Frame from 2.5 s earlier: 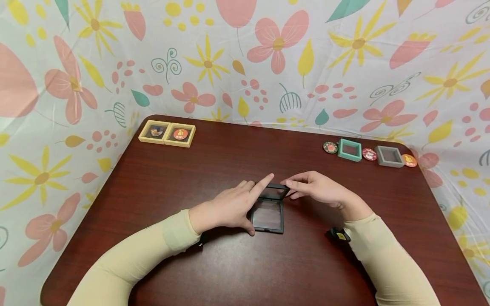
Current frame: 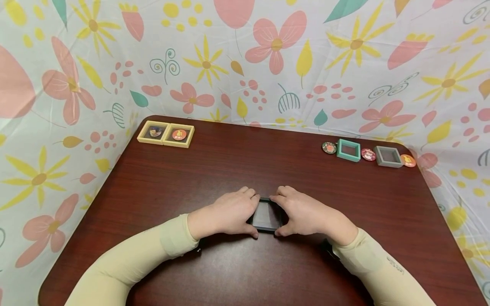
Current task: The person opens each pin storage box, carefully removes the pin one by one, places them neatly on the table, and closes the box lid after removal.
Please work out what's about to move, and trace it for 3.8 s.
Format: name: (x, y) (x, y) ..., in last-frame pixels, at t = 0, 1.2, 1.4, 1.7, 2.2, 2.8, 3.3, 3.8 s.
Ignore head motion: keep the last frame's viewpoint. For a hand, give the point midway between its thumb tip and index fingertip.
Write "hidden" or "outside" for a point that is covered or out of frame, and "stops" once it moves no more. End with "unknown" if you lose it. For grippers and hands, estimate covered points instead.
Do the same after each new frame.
black pin storage box: (267, 215) (267, 215) (266, 215) (266, 215) (265, 215) (265, 216) (265, 216) (275, 199)
left hand: (267, 218) (265, 220) (265, 221) (266, 218) (233, 164) (192, 135) stops
right hand: (281, 215) (281, 216) (281, 216) (280, 217) (281, 216) (281, 216) (281, 216) (290, 196)

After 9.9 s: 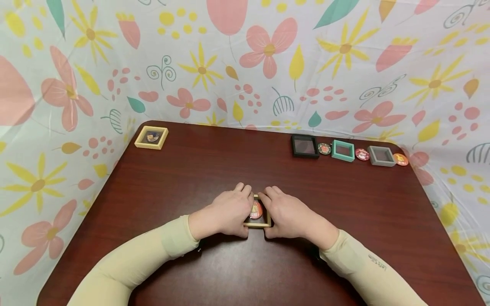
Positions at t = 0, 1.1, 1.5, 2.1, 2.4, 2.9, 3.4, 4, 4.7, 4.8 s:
left hand: (256, 215) (256, 216) (256, 212) (261, 210) (259, 210) (262, 208) stops
right hand: (272, 211) (271, 212) (271, 211) (275, 205) (277, 202) (281, 199) (281, 188) (274, 208) (266, 218) (267, 218)

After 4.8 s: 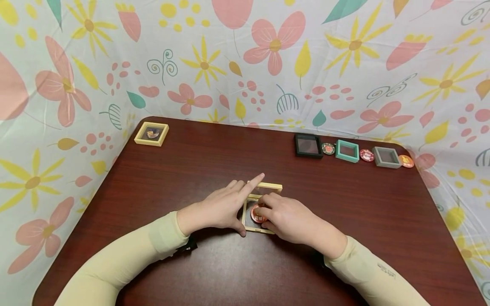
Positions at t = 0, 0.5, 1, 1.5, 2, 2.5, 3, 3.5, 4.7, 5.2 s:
round orange pin: (260, 213) (259, 213) (262, 217) (295, 198) (371, 160) (405, 174) (416, 186) (418, 186) stops
right hand: (269, 219) (267, 220) (269, 220) (301, 200) (371, 161) (412, 172) (424, 185) (426, 185) (423, 148) (345, 151)

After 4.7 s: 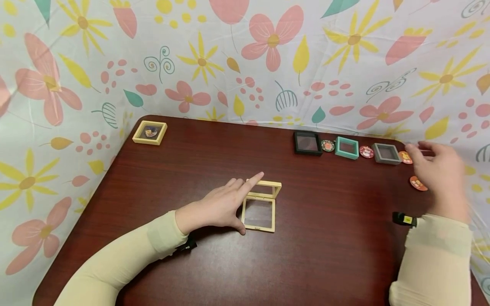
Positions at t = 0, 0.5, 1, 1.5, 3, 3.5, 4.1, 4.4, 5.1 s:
right hand: (423, 144) (344, 148) (296, 172) (281, 187) (276, 208) (274, 211) stops

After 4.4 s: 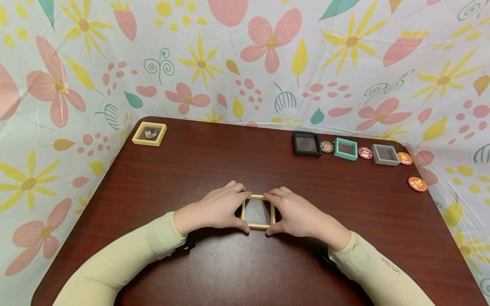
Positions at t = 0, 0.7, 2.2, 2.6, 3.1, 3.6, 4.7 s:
yellow pin storage box: (258, 212) (258, 212) (258, 212) (258, 212) (258, 212) (266, 213) (353, 176)
left hand: (259, 212) (259, 213) (177, 128) (161, 134) (159, 138) stops
right hand: (272, 214) (272, 214) (270, 214) (270, 214) (270, 214) (279, 210) (366, 176)

